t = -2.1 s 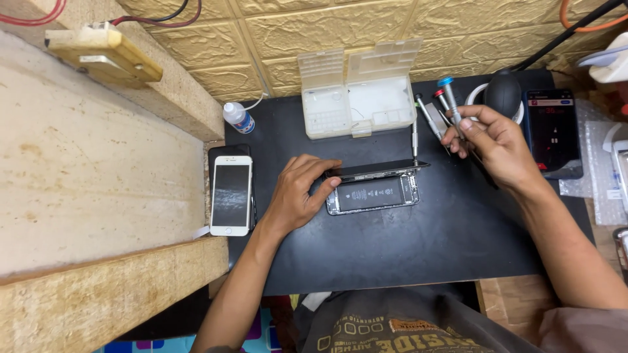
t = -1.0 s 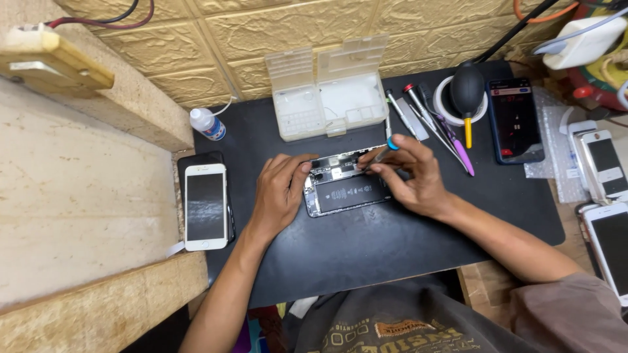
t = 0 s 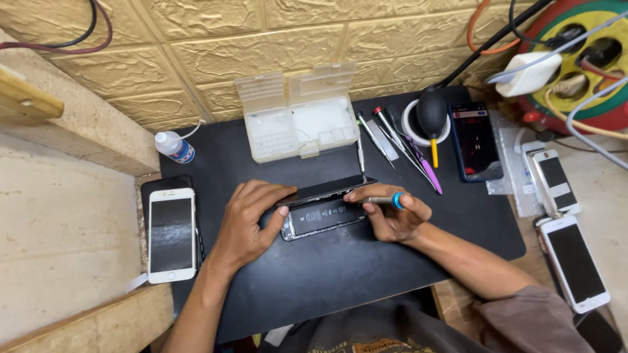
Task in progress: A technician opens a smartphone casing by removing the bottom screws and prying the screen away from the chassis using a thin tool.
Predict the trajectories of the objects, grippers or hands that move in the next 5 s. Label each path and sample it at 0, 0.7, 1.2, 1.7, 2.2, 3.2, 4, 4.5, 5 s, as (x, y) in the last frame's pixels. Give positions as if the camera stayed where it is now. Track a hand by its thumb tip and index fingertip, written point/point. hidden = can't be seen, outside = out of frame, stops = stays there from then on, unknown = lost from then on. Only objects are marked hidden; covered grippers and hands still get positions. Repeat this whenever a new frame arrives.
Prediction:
blue-capped precision screwdriver: (379, 200) (363, 205) (351, 192) (349, 188) (347, 190) (344, 184) (340, 183) stops
left hand: (287, 206)/(296, 192) (284, 201)/(295, 191) (276, 189)/(289, 184) stops
right hand: (369, 206)/(403, 196) (352, 206)/(374, 210) (346, 195)/(359, 189) (343, 194)/(356, 184) (341, 196)/(354, 183) (342, 188)/(351, 174) (340, 186)/(348, 173) (341, 182)/(347, 168) (340, 183)/(344, 167)

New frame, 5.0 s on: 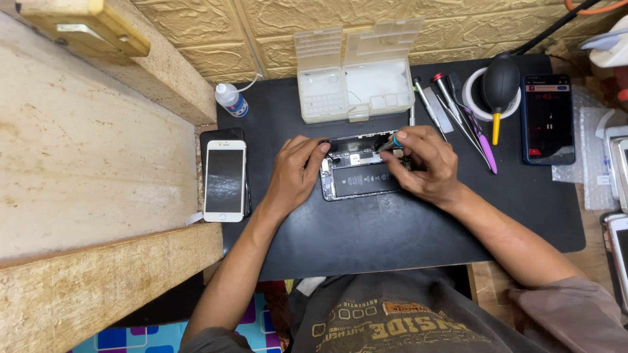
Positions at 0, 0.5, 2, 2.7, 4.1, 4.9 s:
blue-capped precision screwdriver: (387, 145) (386, 146) (448, 129) (372, 129) (408, 146) (381, 148)
left hand: (323, 146)/(333, 146) (323, 145)/(334, 140) (334, 156)/(341, 146) (341, 186)/(342, 155) (330, 148)/(340, 141) (326, 145)/(338, 138)
right hand: (388, 148)/(396, 131) (386, 150)/(394, 134) (425, 142)/(493, 96) (368, 136)/(363, 131) (402, 159)/(391, 158) (372, 155)/(389, 130)

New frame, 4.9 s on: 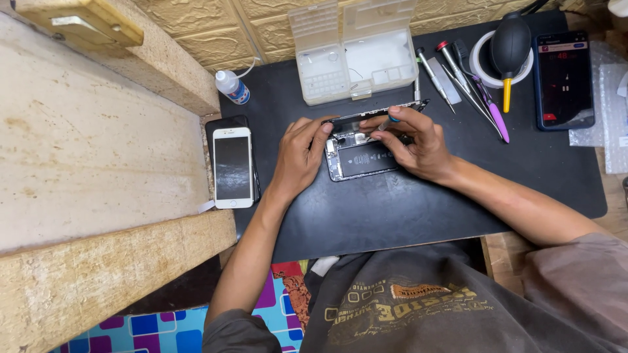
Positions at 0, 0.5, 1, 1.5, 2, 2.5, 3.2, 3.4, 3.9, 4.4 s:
blue-capped precision screwdriver: (384, 125) (383, 123) (381, 123) (382, 123) (376, 128) (374, 133) (376, 134) (392, 126) (416, 79) (359, 118)
left hand: (327, 125)/(339, 118) (326, 127)/(338, 118) (326, 126)/(337, 119) (325, 126)/(338, 119) (325, 127)/(337, 120) (326, 126)/(337, 119) (327, 127)/(339, 119) (327, 127)/(340, 119) (341, 157)/(343, 133) (343, 170)/(343, 137)
right hand: (375, 133)/(390, 105) (372, 131)/(384, 105) (371, 132)/(384, 107) (370, 132)/(383, 106) (371, 138)/(374, 122) (369, 141)/(375, 122) (368, 144)/(381, 121) (379, 137)/(412, 97) (391, 102)/(395, 88) (364, 119)/(356, 118)

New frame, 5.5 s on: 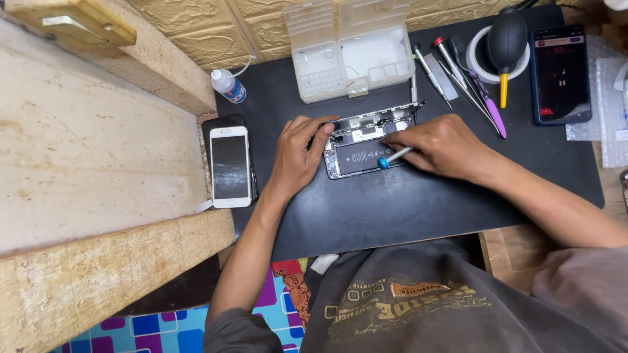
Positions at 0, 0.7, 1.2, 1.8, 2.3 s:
blue-capped precision screwdriver: (398, 155) (375, 155) (378, 154) (397, 159) (399, 156)
small silver connector bracket: hidden hidden (369, 146) (380, 154) (382, 152)
right hand: (395, 148)/(389, 145) (387, 141)/(381, 136) (378, 147)/(385, 143) (394, 152)/(389, 148) (395, 154)/(388, 141)

